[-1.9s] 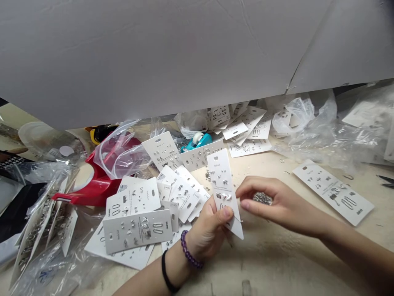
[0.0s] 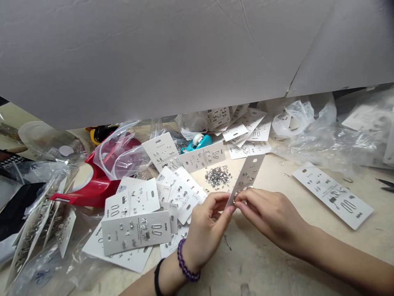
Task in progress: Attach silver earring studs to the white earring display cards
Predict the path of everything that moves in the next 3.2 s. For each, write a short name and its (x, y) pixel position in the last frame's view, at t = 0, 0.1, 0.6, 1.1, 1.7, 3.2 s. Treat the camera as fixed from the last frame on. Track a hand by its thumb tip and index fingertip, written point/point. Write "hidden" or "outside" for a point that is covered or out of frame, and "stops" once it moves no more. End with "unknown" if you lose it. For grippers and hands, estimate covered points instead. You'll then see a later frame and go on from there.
white earring display card: (245, 181) (245, 182) (236, 181) (199, 185) (200, 190) (212, 207)
left hand: (233, 209)/(233, 198) (234, 209)/(234, 200) (217, 191)/(216, 190) (212, 193)/(204, 182) (213, 195)/(207, 187) (227, 208)/(219, 203)
right hand: (241, 204)/(239, 207) (242, 202)/(241, 205) (272, 188)/(264, 188) (240, 185)/(238, 186) (239, 185)/(238, 187) (226, 203)/(225, 208)

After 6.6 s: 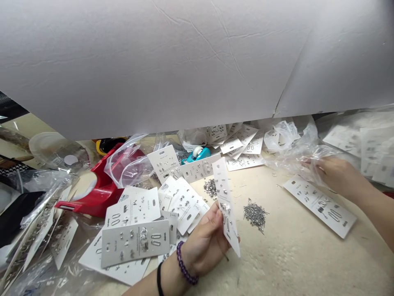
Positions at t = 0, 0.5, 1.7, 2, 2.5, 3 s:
white earring display card: (227, 206) (214, 208) (220, 223) (221, 221) (231, 222) (223, 222)
left hand: (223, 213)/(225, 208) (221, 212)/(219, 204) (225, 216)/(221, 212) (224, 215)/(222, 216) (230, 221)/(227, 216) (227, 220)/(224, 216)

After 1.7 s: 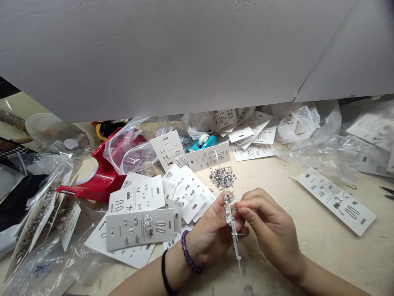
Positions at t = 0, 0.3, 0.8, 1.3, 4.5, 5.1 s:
white earring display card: (230, 215) (231, 213) (244, 215) (234, 215) (224, 199) (237, 218)
left hand: (236, 209)/(231, 203) (235, 207)/(232, 208) (243, 214)/(238, 208) (239, 213)/(235, 208) (230, 209)/(224, 196) (239, 219)/(237, 207)
right hand: (240, 208)/(236, 211) (243, 210)/(237, 210) (253, 213)/(241, 213) (249, 215)/(240, 212) (316, 186)/(314, 188) (245, 213)/(240, 217)

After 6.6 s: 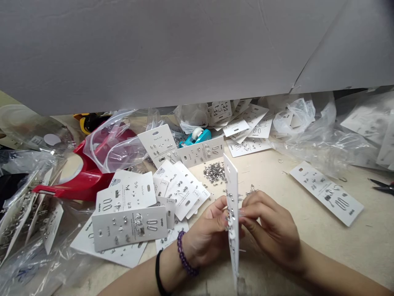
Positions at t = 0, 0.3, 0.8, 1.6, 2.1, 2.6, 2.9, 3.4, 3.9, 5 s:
white earring display card: (233, 218) (244, 215) (233, 214) (259, 196) (246, 201) (239, 228) (236, 230) (229, 240) hidden (240, 242)
left hand: (236, 220)/(232, 211) (237, 215)/(236, 210) (236, 216)/(234, 208) (230, 197)/(231, 183) (228, 195)/(232, 179) (229, 197)/(230, 200) (230, 201)/(228, 201) (239, 208)/(237, 202) unknown
right hand: (243, 216)/(236, 219) (243, 216)/(235, 218) (246, 217)/(239, 213) (249, 201)/(250, 207) (254, 209)/(255, 216) (252, 216)/(249, 220) (251, 196)/(255, 217) (241, 210)/(238, 214) (241, 215)/(238, 218) (242, 214)/(236, 218)

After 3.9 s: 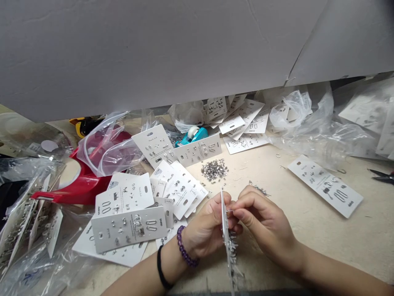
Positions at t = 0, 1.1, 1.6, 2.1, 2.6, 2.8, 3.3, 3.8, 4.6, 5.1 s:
white earring display card: hidden (236, 239) (235, 239) (235, 240) (235, 241) (239, 242) (240, 241) (244, 215) (301, 195) (338, 183)
right hand: (236, 212)/(233, 216) (238, 211)/(231, 215) (237, 212)/(233, 213) (238, 212)/(234, 213) (239, 213)/(235, 217) (238, 213)/(236, 218) (237, 216)/(235, 220) (274, 193)/(253, 184) unknown

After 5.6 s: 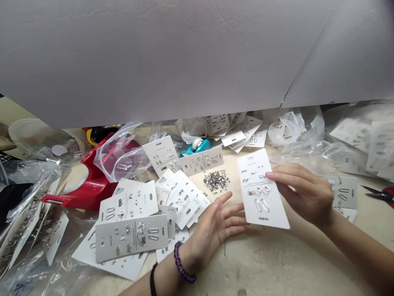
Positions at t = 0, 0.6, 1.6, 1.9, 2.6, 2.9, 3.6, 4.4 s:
white earring display card: (262, 189) (233, 183) (181, 149) (183, 152) (192, 153) (188, 152) (177, 145) (174, 150)
left hand: (221, 197)/(233, 193) (228, 202)/(225, 187) (183, 179)/(179, 159) (185, 179)/(181, 160) (193, 183)/(187, 162) (191, 183)/(184, 165) (181, 183)/(173, 165) (176, 178)/(171, 158)
right hand: (272, 180)/(265, 175) (264, 179)/(257, 172) (261, 182)/(256, 182) (263, 185)/(258, 185) (304, 170)/(293, 169) (300, 175)/(291, 174) (198, 244)/(186, 216) (222, 205)/(212, 185)

